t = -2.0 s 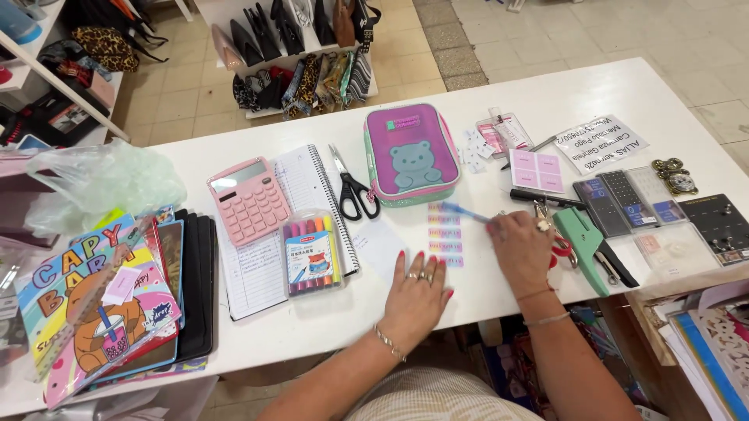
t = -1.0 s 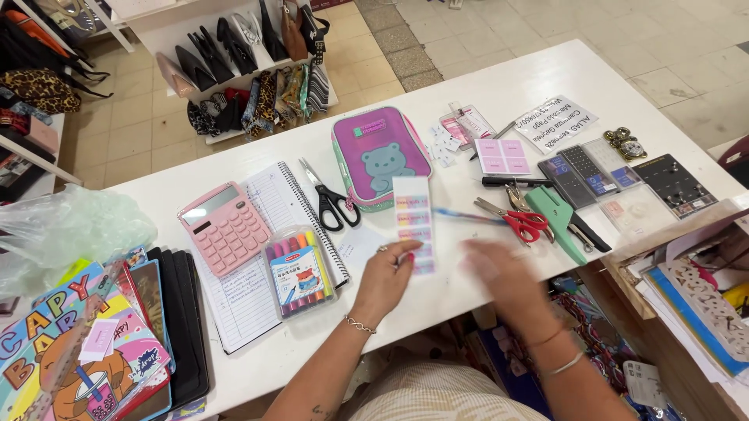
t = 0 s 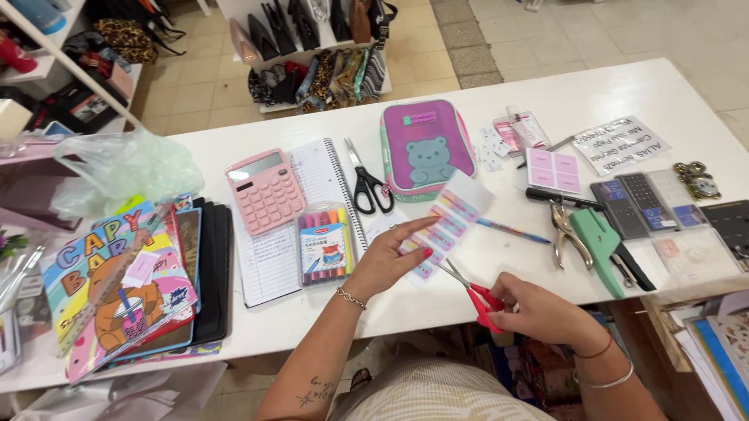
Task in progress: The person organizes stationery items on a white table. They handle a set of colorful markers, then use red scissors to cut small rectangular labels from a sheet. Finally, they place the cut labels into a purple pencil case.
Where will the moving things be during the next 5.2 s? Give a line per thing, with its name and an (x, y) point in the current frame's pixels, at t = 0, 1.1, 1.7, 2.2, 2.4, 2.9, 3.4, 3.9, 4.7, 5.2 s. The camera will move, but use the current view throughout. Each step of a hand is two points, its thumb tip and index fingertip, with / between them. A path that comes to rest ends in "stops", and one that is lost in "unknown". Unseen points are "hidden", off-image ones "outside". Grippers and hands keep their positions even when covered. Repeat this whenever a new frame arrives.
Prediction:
red-handled scissors: (475, 292) (499, 281) (507, 282) (518, 293) (530, 311) (492, 329) (412, 328) (375, 329) (402, 309) (445, 284)
sheet of colorful name labels: (447, 223) (481, 245) (491, 245) (485, 236) stops
small colorful name label: hidden hidden hidden (458, 287) (448, 277) (433, 287) (388, 288) (365, 287) (397, 286) (416, 250)
small colorful name label: hidden hidden hidden (491, 282) (481, 276) (454, 308) (343, 310) (276, 304) (341, 284) (353, 278)
left hand: (425, 252)/(437, 219) (460, 264)/(478, 237) (459, 262)/(475, 240) (461, 269)/(478, 238) (446, 260)/(449, 250) (428, 281)/(441, 261) (380, 285)/(398, 261) (357, 285)/(376, 262) (391, 283)/(414, 263) (415, 254)/(406, 233)
right hand: (492, 318)/(497, 307) (501, 301)/(508, 303) (511, 298)/(509, 299) (521, 307)/(519, 308) (533, 326)/(548, 328) (498, 336)/(503, 332) (443, 329)/(451, 331) (421, 336)/(425, 340) (437, 320)/(438, 323) (468, 307)/(467, 307)

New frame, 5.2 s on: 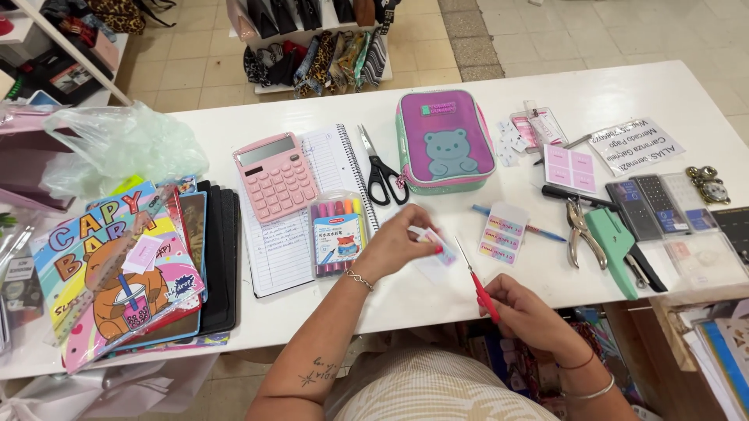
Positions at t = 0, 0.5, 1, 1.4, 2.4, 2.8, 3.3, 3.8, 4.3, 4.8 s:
red-handled scissors: (477, 283) (474, 284) (474, 293) (478, 298) (475, 297) (474, 299) (473, 302) (473, 302) (473, 301) (475, 295)
small colorful name label: (439, 246) (429, 234) (435, 237) (453, 261) (454, 261) (453, 264) (451, 263) (451, 263) (456, 267) (458, 268)
small colorful name label: (413, 281) (429, 276) stops
left hand: (438, 250)/(429, 228) (442, 240)/(425, 215) (443, 243)/(427, 213) (450, 259)/(454, 272) (454, 269)/(453, 282) (449, 262)/(449, 276) (447, 259)/(446, 274) (446, 259)/(448, 274) (451, 263)/(451, 277) (453, 265)/(454, 276)
right hand: (486, 305)/(485, 304) (478, 300)/(476, 298) (480, 310)/(477, 309) (480, 316)/(479, 313) (481, 315)/(478, 315) (479, 315)/(475, 314) (476, 319)/(472, 318) (478, 319)/(475, 320) (477, 316)/(473, 317) (477, 308)/(474, 311)

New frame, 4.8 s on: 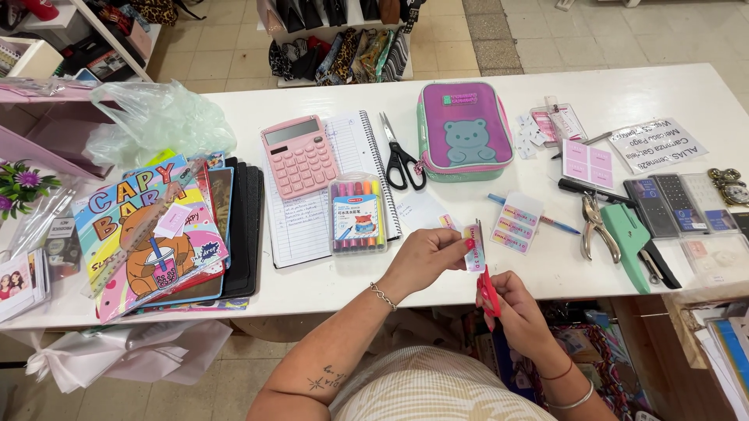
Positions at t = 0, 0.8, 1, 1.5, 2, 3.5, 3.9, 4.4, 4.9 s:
red-handled scissors: (487, 278) (487, 276) (487, 278) (490, 280) (492, 279) (495, 271) (498, 270) (503, 278) (502, 280)
small colorful name label: (473, 248) (465, 250) (461, 249) (460, 252) (464, 243) (469, 212) (476, 218) (480, 224) (487, 236)
left hand: (468, 245)/(468, 256) (463, 242)/(462, 255) (467, 238)/(467, 250) (466, 244)/(463, 262) (464, 240)/(463, 252) (475, 224)/(477, 233) (482, 229)/(481, 242) (482, 234)/(477, 249) (488, 245)/(484, 258)
right hand: (489, 291)/(485, 293) (492, 291)/(490, 292) (490, 296)/(491, 295) (495, 296)/(491, 295) (498, 295)/(496, 295) (496, 288)/(495, 285) (499, 287)/(494, 285) (507, 295)/(504, 295) (505, 297)/(503, 296)

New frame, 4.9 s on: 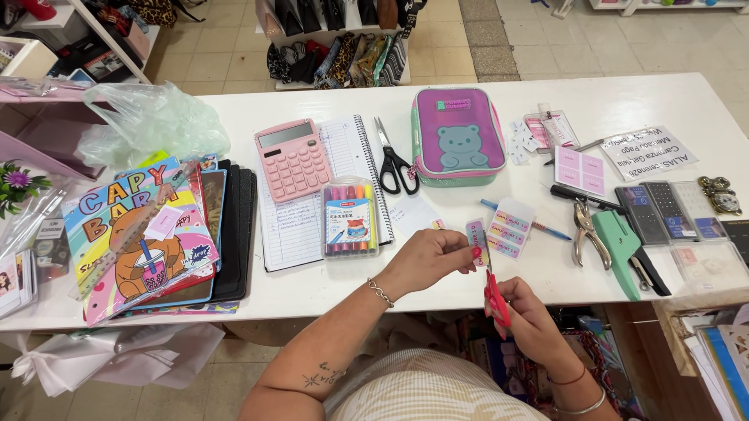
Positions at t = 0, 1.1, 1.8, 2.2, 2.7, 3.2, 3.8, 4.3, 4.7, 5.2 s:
red-handled scissors: (493, 287) (489, 278) (492, 282) (493, 284) (501, 279) (504, 269) (513, 266) (507, 258) (502, 252) (491, 256)
small colorful name label: (477, 242) (475, 253) (469, 244) (470, 247) (476, 239) (474, 234) (481, 220) (469, 265) (463, 268) (463, 268)
left hand: (477, 251)/(474, 264) (470, 243)/(474, 255) (472, 235)/(475, 242) (471, 243)/(473, 252) (480, 241)/(476, 242) (484, 233)/(488, 240) (487, 223)/(488, 231) (472, 266)/(454, 284) (399, 243)/(395, 241) (370, 236)/(367, 214)
right hand: (496, 303)/(494, 302) (491, 294)/(487, 294) (496, 299)/(494, 299) (498, 300)/(494, 299) (505, 298)/(504, 295) (505, 286)/(503, 285) (520, 281)/(517, 284) (517, 277)/(518, 276) (515, 267)/(518, 256) (401, 257)/(405, 241)

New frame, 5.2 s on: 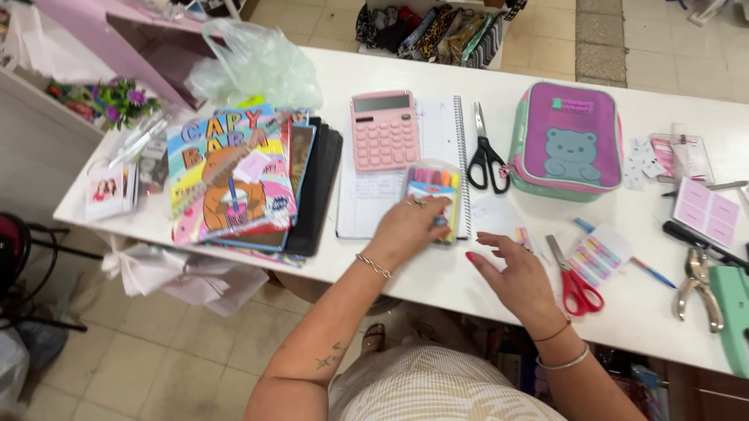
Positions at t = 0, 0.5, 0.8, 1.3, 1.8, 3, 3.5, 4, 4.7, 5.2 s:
clear case of colorful markers: (432, 201) (432, 202) (428, 199) (427, 198) (425, 197) (426, 200) (409, 184) (412, 189) (421, 191) (425, 197)
left hand: (444, 228)/(446, 204) (433, 210)/(442, 192) (425, 243)/(402, 169) (421, 249)/(400, 177) (421, 248)/(400, 177) (412, 220)/(402, 179) (414, 216)/(405, 180) (370, 185)/(420, 191) (452, 255)/(440, 200) (502, 335)/(530, 301)
right hand: (473, 257)/(481, 242) (451, 247)/(468, 235) (441, 214)/(448, 202) (419, 229)/(434, 226) (416, 228)/(434, 223) (449, 231)/(468, 216) (441, 236)/(453, 205) (442, 236)/(455, 199) (499, 265)/(501, 249) (523, 333)/(536, 307)

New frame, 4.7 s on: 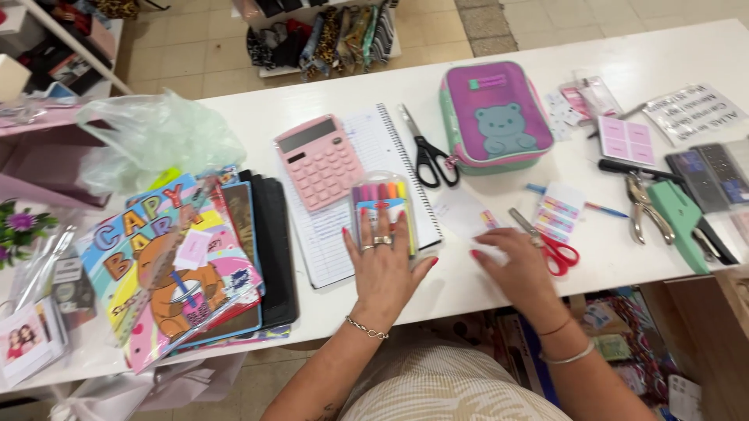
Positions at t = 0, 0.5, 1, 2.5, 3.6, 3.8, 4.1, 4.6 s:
left hand: (433, 263)/(402, 214) (504, 318)/(516, 276) (513, 267)/(529, 252) (528, 274)/(538, 261) (523, 276)/(534, 263) stops
right hand: (477, 254)/(474, 238) (521, 309)/(524, 281) (538, 262)/(540, 265) (537, 265)/(521, 264) (523, 267)/(517, 265) stops

